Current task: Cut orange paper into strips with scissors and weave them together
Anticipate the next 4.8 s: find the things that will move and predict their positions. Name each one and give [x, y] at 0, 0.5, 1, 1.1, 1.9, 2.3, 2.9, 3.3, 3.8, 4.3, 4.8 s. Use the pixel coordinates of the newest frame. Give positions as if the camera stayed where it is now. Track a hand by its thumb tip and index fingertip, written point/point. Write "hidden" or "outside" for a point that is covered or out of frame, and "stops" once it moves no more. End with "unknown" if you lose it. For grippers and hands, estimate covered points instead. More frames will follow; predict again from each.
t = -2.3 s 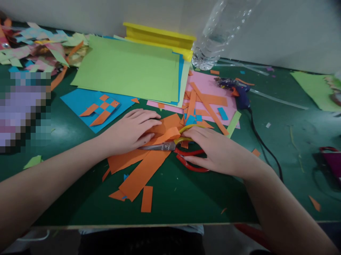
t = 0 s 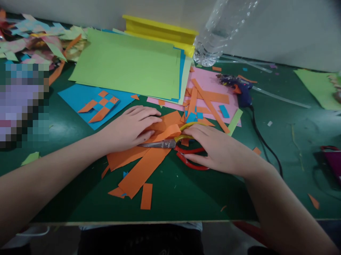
right hand: [184, 155]/[181, 137] [184, 155]/[181, 137] [184, 155]/[180, 137] [184, 155]/[180, 137] [184, 155]/[180, 137] [184, 155]/[180, 138] [183, 155]/[180, 137] [184, 154]/[180, 137] [187, 154]/[182, 137] [192, 154]/[186, 138] [189, 153]/[184, 137]

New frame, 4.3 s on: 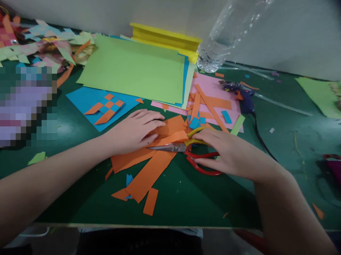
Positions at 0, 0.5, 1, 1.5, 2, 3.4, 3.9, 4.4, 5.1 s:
scissors with red and yellow handles: [187, 147] [185, 146] [181, 148] stops
right hand: [195, 159]/[189, 143] [192, 158]/[188, 141] [188, 159]/[184, 141] stops

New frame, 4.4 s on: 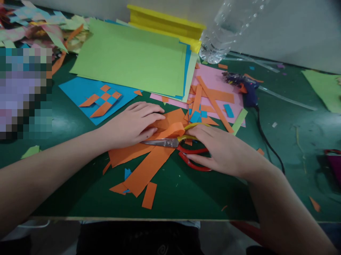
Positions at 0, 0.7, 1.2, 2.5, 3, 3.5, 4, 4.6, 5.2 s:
scissors with red and yellow handles: [180, 143] [180, 143] [180, 143] [179, 142] [174, 144] [178, 143] [189, 141] stops
narrow orange paper strip: [166, 133] [166, 133] [166, 133] [166, 133] [166, 134] [167, 134] [173, 136] [174, 134] [173, 132]
left hand: [155, 128]/[163, 120] [155, 128]/[163, 120] [156, 128]/[164, 121] [155, 127]/[164, 120] [155, 128]/[164, 119] [155, 129]/[164, 120] [158, 130]/[164, 120] [159, 134]/[164, 121] [157, 133]/[164, 121]
right hand: [188, 155]/[185, 137] [187, 154]/[183, 137] [188, 154]/[183, 137] [184, 153]/[182, 133] [180, 157]/[179, 135] [185, 156]/[183, 135] [196, 151]/[199, 141] [190, 153]/[197, 144] [192, 152]/[193, 141]

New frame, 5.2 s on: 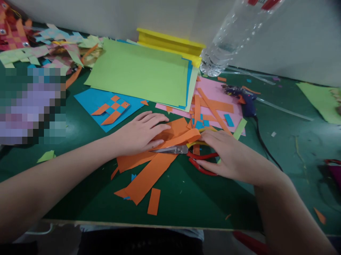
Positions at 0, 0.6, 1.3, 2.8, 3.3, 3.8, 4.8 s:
scissors with red and yellow handles: [190, 149] [185, 151] [187, 150] [182, 153] stops
right hand: [196, 160]/[196, 149] [192, 164]/[191, 150] [194, 162]/[192, 148] [190, 165]/[189, 150] stops

